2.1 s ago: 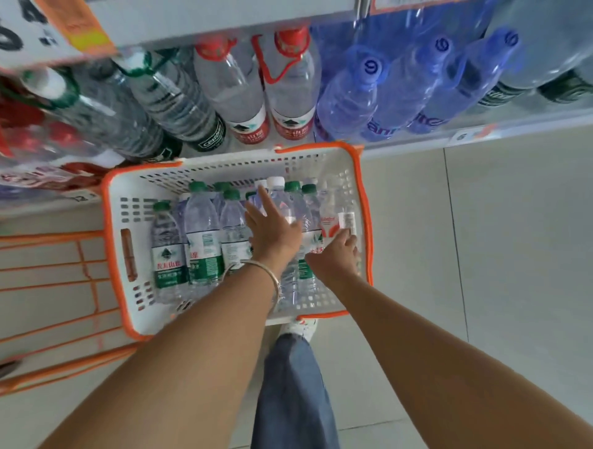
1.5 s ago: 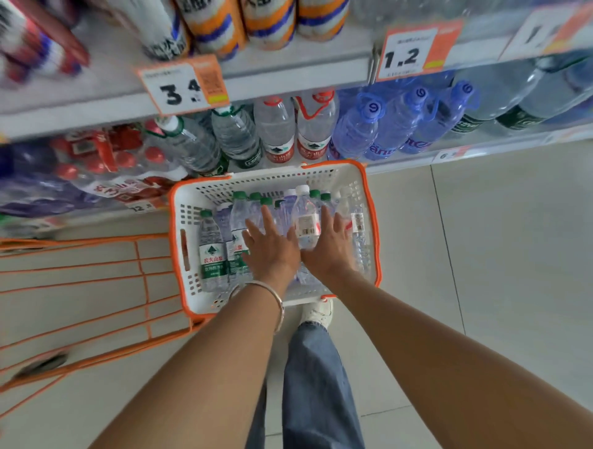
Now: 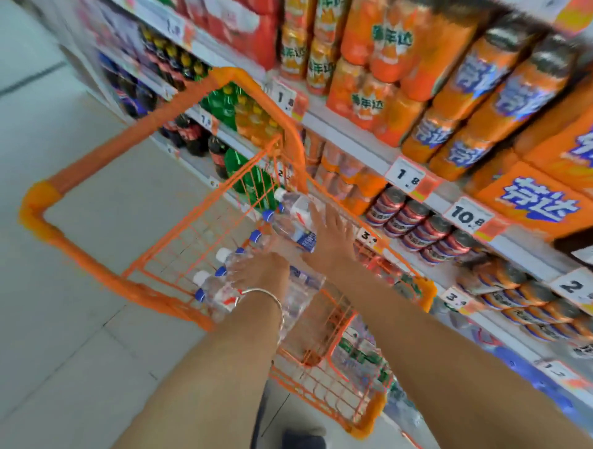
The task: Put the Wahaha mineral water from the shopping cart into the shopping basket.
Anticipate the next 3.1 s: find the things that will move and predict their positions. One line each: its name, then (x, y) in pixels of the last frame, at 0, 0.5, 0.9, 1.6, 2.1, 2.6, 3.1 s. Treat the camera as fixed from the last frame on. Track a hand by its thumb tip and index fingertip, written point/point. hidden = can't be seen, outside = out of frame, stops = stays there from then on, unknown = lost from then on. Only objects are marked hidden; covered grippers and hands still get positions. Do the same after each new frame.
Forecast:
white-capped red-label water bottle: (255, 268) (265, 282) (295, 259) (435, 322) (514, 420) (450, 395) (415, 373)
white-capped red-label water bottle: (310, 213) (314, 219) (318, 222) (468, 322) outside (467, 419) (441, 411)
left hand: (271, 254)/(253, 268) (275, 265)/(253, 283) (299, 260)/(263, 252) (464, 321)/(401, 282) (554, 444)/(498, 379) (461, 408)/(442, 372) (419, 386)/(418, 356)
right hand: (304, 250)/(315, 202) (313, 229)/(321, 200) (327, 226)/(326, 210) (468, 335)/(498, 327) outside (462, 426)/(479, 436) (435, 427)/(456, 418)

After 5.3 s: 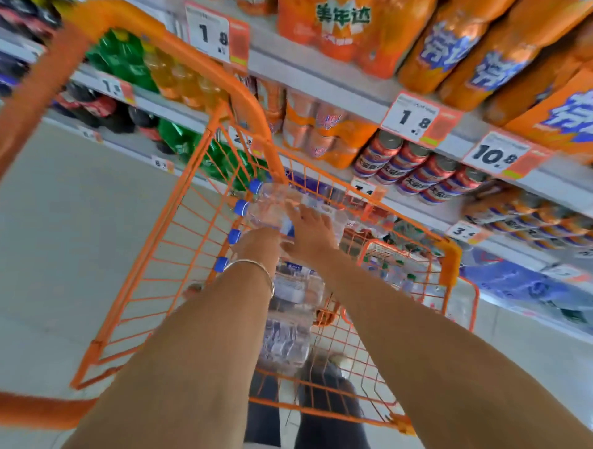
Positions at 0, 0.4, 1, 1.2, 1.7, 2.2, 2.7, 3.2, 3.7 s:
blue-capped water bottle: hidden hidden (308, 237) (388, 267) (498, 316) (422, 301) (373, 289) (373, 283) (419, 295)
blue-capped water bottle: (287, 220) (295, 213) (369, 234) (451, 250) (540, 329) (450, 317) (400, 295) (405, 291) (404, 300)
right hand: (281, 240)/(289, 198) (296, 234)/(304, 200) (356, 254)/(375, 234) (439, 271)/(451, 259) (547, 336)/(566, 326) (449, 321)/(463, 320) (400, 296)/(419, 296) (402, 295)/(413, 292) (453, 320)/(479, 304)

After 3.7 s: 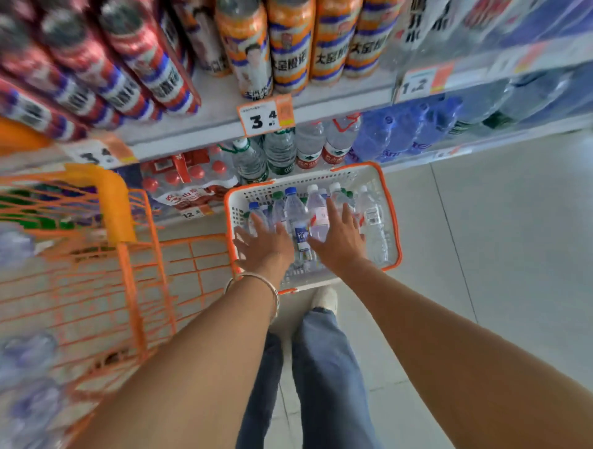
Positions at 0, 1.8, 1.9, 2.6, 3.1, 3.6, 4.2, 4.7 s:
blue-capped water bottle: hidden outside (4, 337) outside (144, 213) (268, 233) (248, 236) (244, 233)
blue-capped water bottle: hidden outside outside outside (197, 159) (302, 221) (272, 231) (264, 227)
left hand: (276, 221)/(250, 214) outside outside/(44, 308) outside (154, 156)/(98, 183) (288, 225)/(247, 224) (257, 232)/(236, 228) (260, 238)/(242, 232)
right hand: (308, 236)/(330, 195) outside outside outside (171, 210)/(243, 180) (289, 239)/(322, 215) (270, 250)/(286, 227) (266, 257)/(275, 222)

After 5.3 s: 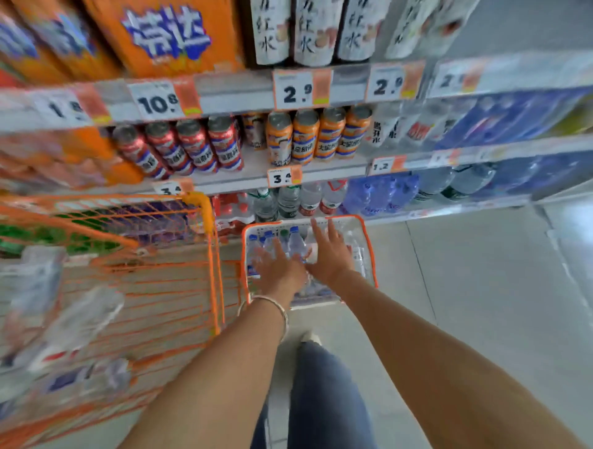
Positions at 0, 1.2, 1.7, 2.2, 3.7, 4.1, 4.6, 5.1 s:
white-capped red-label water bottle: (69, 331) (69, 331) (60, 325) (49, 318) (321, 248) (321, 245) (322, 250) (322, 250)
blue-capped water bottle: (35, 292) (35, 292) (52, 282) (72, 270) (343, 248) (346, 251) (347, 256) (347, 256)
right hand: (304, 261)/(315, 218) (27, 311)/outside unknown

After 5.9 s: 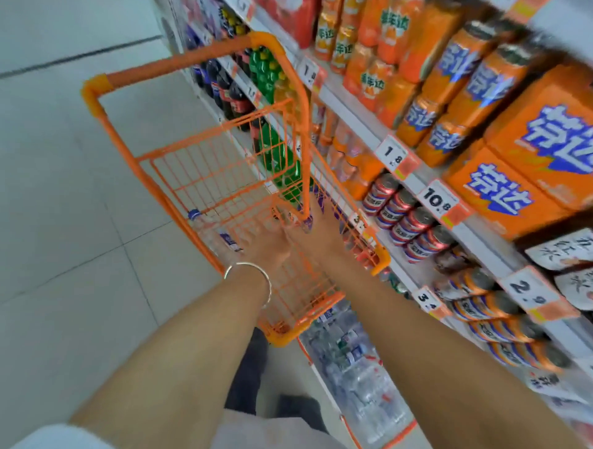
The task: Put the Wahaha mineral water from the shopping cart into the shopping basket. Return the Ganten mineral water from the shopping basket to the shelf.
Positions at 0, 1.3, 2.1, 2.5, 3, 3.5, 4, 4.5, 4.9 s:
blue-capped water bottle: (222, 239) (308, 228) (387, 339) (360, 332) (354, 336) stops
left hand: (281, 227)/(255, 216) (321, 239)/(332, 243) (399, 367)/(375, 333) (361, 347)/(354, 327) (348, 327)/(344, 312) (326, 313)/(316, 303) (335, 315)/(331, 318) (365, 357)/(355, 363) (370, 367)/(362, 374)
right hand: (285, 224)/(314, 192) (338, 225)/(367, 207) (425, 361)/(446, 351) (380, 361)/(397, 353) (369, 351)/(386, 340) (362, 348)/(377, 336) (365, 352)/(381, 342) (414, 412)/(424, 423) (402, 422)/(415, 436)

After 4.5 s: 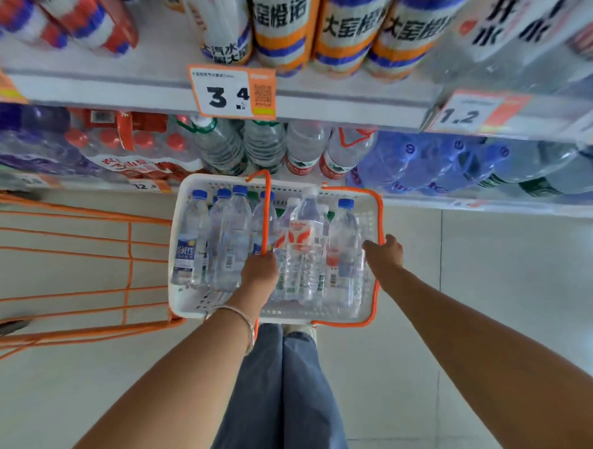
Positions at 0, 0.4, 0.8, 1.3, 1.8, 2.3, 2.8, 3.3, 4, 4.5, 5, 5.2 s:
white shopping basket with orange handles: (275, 250) (277, 249) (279, 249) (277, 250) (284, 250) (348, 258) (485, 263) (519, 261) stops
blue-capped water bottle: (233, 238) (233, 238) (233, 238) (233, 238) (233, 238) (233, 238) (233, 238) (233, 238) (233, 238) (233, 238) (233, 238) (390, 239)
left hand: (266, 251)/(267, 265) (282, 253)/(285, 267) (284, 254)/(285, 265) (266, 235)/(267, 246) (257, 233)/(258, 248) (316, 244)/(317, 256) (459, 245)/(461, 259) (494, 244)/(501, 262) (460, 247)/(430, 228) (471, 230)/(439, 210) (474, 230)/(423, 218) (466, 242)/(421, 236)
right hand: (364, 244)/(383, 238) (364, 261)/(386, 252) (369, 253)/(378, 252) (301, 248)/(316, 254) (332, 254)/(339, 263) (399, 266)/(409, 269) (538, 270)/(559, 275) (552, 265)/(570, 271) outside (573, 229)/(584, 202) (537, 214)/(537, 188) (528, 216)/(528, 192)

